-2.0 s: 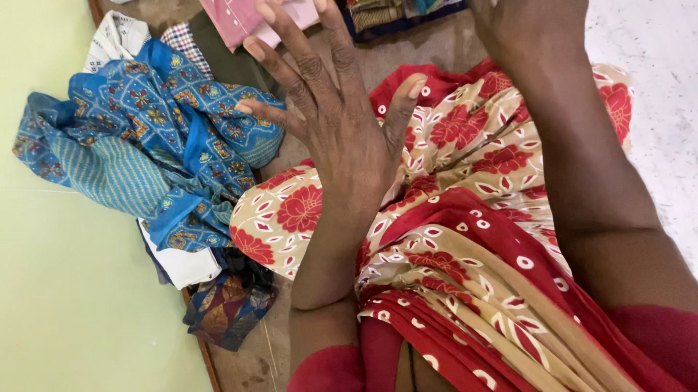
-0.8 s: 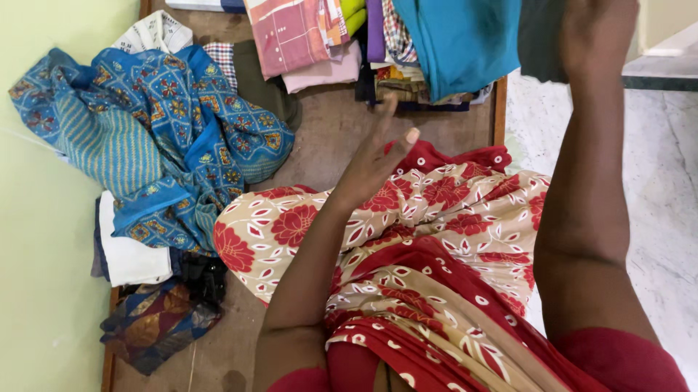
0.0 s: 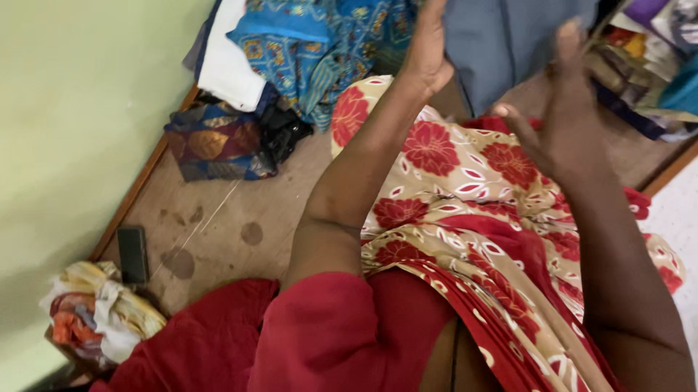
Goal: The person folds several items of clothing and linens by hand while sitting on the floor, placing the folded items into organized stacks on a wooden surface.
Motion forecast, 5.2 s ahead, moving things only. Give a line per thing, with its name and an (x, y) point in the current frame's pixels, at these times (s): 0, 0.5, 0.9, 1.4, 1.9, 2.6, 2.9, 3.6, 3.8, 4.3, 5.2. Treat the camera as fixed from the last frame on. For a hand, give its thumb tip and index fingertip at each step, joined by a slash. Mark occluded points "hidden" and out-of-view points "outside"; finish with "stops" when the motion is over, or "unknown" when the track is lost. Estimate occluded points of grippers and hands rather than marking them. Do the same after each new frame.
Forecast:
grey-blue folded garment: (510, 46) (549, 77) (568, 70) (557, 55) (552, 54) (669, 73) outside (689, 108) (684, 115) (679, 81) (508, 33)
blue patterned saree: (316, 49) (316, 49) (371, 5) (118, 51) (119, 169) (152, 111) stops
bunch of dark green and checked clothes: outside outside outside outside outside outside outside outside outside (399, 32) (373, 27)
left hand: outside (375, 1)/(336, 4) (357, 40)/(337, 29) (13, 163)/outside (203, 182)/(178, 176) (338, 88)/(326, 67) (351, 101)/(343, 77) (446, 47)/outside (407, 28)/outside (343, 90)/(352, 77) (476, 99)/(483, 47)
right hand: (490, 110)/(552, 32) (576, 94)/(595, 65) (579, 97)/(603, 64) (580, 75)/(608, 40) (574, 78)/(620, 37) (684, 99)/outside outside (688, 148)/(697, 143) (685, 151)/(693, 148) (673, 139)/(675, 137) (512, 100)/(556, 35)

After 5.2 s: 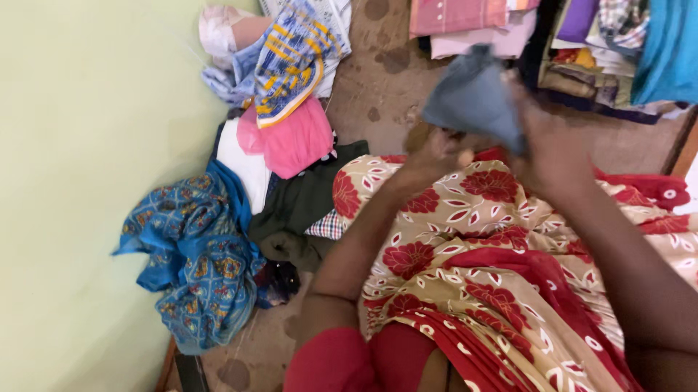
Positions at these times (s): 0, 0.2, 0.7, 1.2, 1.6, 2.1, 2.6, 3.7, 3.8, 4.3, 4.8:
grey-blue folded garment: (476, 100) (429, 102) (254, 165) (298, 177) stops
blue, white and yellow printed cloth: (281, 63) (281, 63) (281, 63) (318, 46) (342, 80) (276, 208) (189, 227) stops
beige and brown geometric cloth: (229, 30) (229, 30) (229, 30) (250, 21) (291, 45) (246, 137) (217, 174) stops
bright pink sheer garment: (292, 136) (292, 136) (292, 136) (292, 136) (292, 136) (292, 136) (306, 78) (339, 110) stops
white cloth with black patterned stripes: (333, 27) (333, 27) (333, 27) (333, 27) (333, 27) (333, 27) (333, 27) (434, 105) (461, 129) (546, 216) (593, 229)
left hand: (468, 157)/(461, 111) (383, 116)/(388, 103) (259, 171)/(211, 190) (322, 51)/outside (318, 93)/(321, 54) (249, 201)/(268, 177) (343, 79)/(332, 53) (403, 92)/(408, 84) (450, 120)/(455, 110) (486, 149)/(480, 142) (440, 124)/(430, 108)
right hand: (502, 150)/(520, 89) (430, 139)/(400, 108) (453, 145)/(459, 106) (473, 159)/(481, 123) (461, 141)/(470, 110) (457, 147)/(468, 103) (459, 153)/(473, 106) (484, 126)/(483, 113) (537, 125)/(523, 117) (604, 247)/(597, 209) (694, 270)/outside

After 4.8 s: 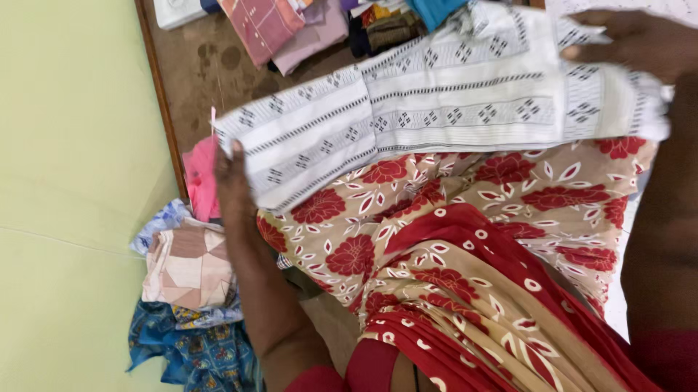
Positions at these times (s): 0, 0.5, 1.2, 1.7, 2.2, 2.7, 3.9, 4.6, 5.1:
white cloth with black patterned stripes: (436, 107) (432, 132) (425, 139) (356, 138) (308, 111) (296, 88) (369, 89) (372, 101) (356, 113)
left hand: (235, 141)/(233, 130) (233, 171)/(228, 158) (281, 142)/(275, 118) (309, 98)/(302, 62) (263, 110)/(237, 73) (212, 71)/(196, 49) (320, 112)/(309, 81) (378, 124)/(351, 105) (382, 109)/(351, 88)
right hand: (568, 59)/(569, 30) (571, 67)/(569, 37) (527, 97)/(549, 46) (288, 68)/(320, 98) (388, 81)/(384, 72) (439, 141)/(442, 131) (480, 81)/(461, 100) (437, 111)/(454, 64) (397, 96)/(401, 61)

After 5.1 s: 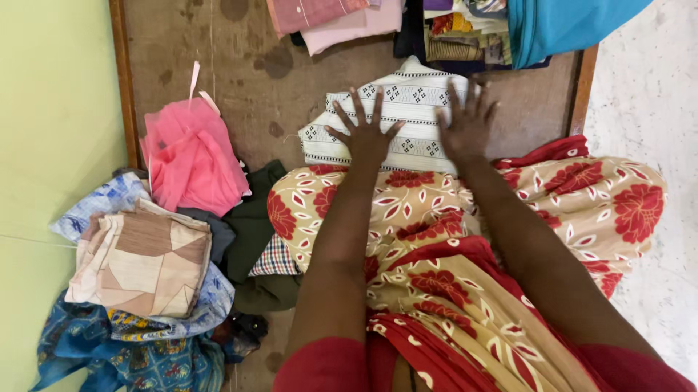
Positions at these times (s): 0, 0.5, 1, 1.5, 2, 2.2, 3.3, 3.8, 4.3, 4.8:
white cloth with black patterned stripes: (398, 120) (388, 111) (377, 109) (363, 108) (351, 98) (353, 96) (374, 68) (353, 74) (359, 76) (349, 79)
left hand: (404, 121)/(379, 87) (397, 122)/(388, 96) (367, 140)/(318, 117) (337, 138)/(311, 126) (315, 107)/(274, 92) (319, 91)/(283, 78) (360, 60)/(334, 42) (303, 72)/(296, 67) (371, 70)/(344, 47) (345, 53)/(302, 39)
right hand: (429, 115)/(443, 82) (390, 134)/(403, 102) (402, 133)/(445, 94) (404, 134)/(417, 82) (398, 197)/(390, 175) (403, 207)/(400, 193) (431, 46)/(446, 26) (415, 65)/(421, 34) (376, 82)/(379, 45) (405, 68)/(429, 35)

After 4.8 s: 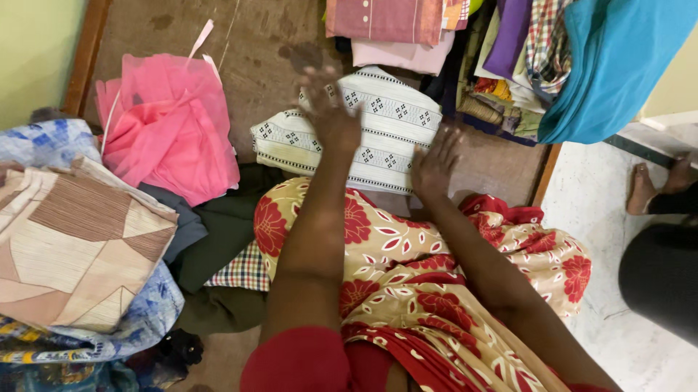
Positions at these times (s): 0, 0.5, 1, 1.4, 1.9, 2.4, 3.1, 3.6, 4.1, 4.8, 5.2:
white cloth with black patterned stripes: (360, 131) (368, 128) (363, 125) (368, 129) (368, 129) (369, 124) (368, 128) (373, 142) (377, 124) stops
left hand: (366, 106)/(331, 73) (389, 132)/(362, 83) (411, 131)/(388, 95) (397, 153)/(375, 100) (376, 154)/(338, 89) (405, 136)/(377, 96) (376, 116)/(335, 80) (354, 117)/(324, 98) (314, 114)/(319, 101) (383, 121)/(365, 85) (332, 102)/(302, 87)
right hand: (416, 144)/(445, 126) (398, 138)/(414, 109) (386, 147)/(405, 116) (389, 141)/(407, 110) (403, 147)/(437, 120) (370, 151)/(386, 114) (410, 145)/(445, 119) (426, 152)/(429, 140) (446, 156)/(428, 153) (398, 144)/(411, 115) (421, 154)/(460, 137)

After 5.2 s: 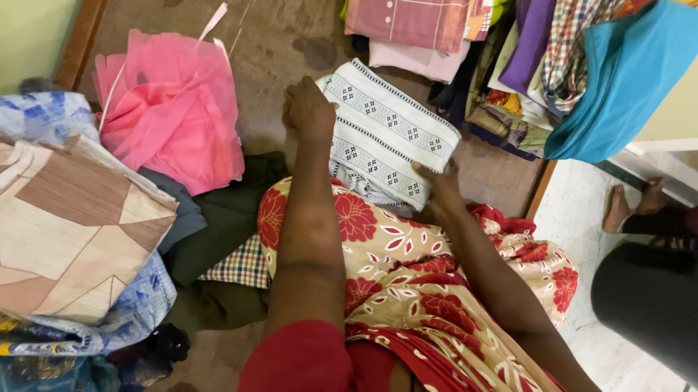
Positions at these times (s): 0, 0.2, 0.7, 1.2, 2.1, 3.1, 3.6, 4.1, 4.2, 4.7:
white cloth with black patterned stripes: (384, 133) (382, 133) (309, 14) (287, 15) (246, 17) stops
dusty pink and orange plaid cloth: (414, 23) (414, 23) (414, 23) (414, 23) outside (397, 127) (386, 133) (404, 138) (393, 141) (396, 140)
left hand: (336, 103)/(305, 84) (313, 96)/(303, 84) (208, 39)/(175, 17) (195, 36)/(167, 26) (279, 28)/(278, 11) (345, 60)/(336, 65) (398, 130)/(389, 135) (390, 118)/(388, 115) (403, 134)/(397, 140) (406, 140)/(399, 147)
right hand: (419, 168)/(458, 155) (416, 162)/(418, 150) (343, 1)/(345, 5) outside (421, 40)/outside (441, 142)/(438, 140) (401, 152)/(394, 165) (453, 157)/(448, 150) (416, 155)/(420, 145) (418, 130)/(407, 136)

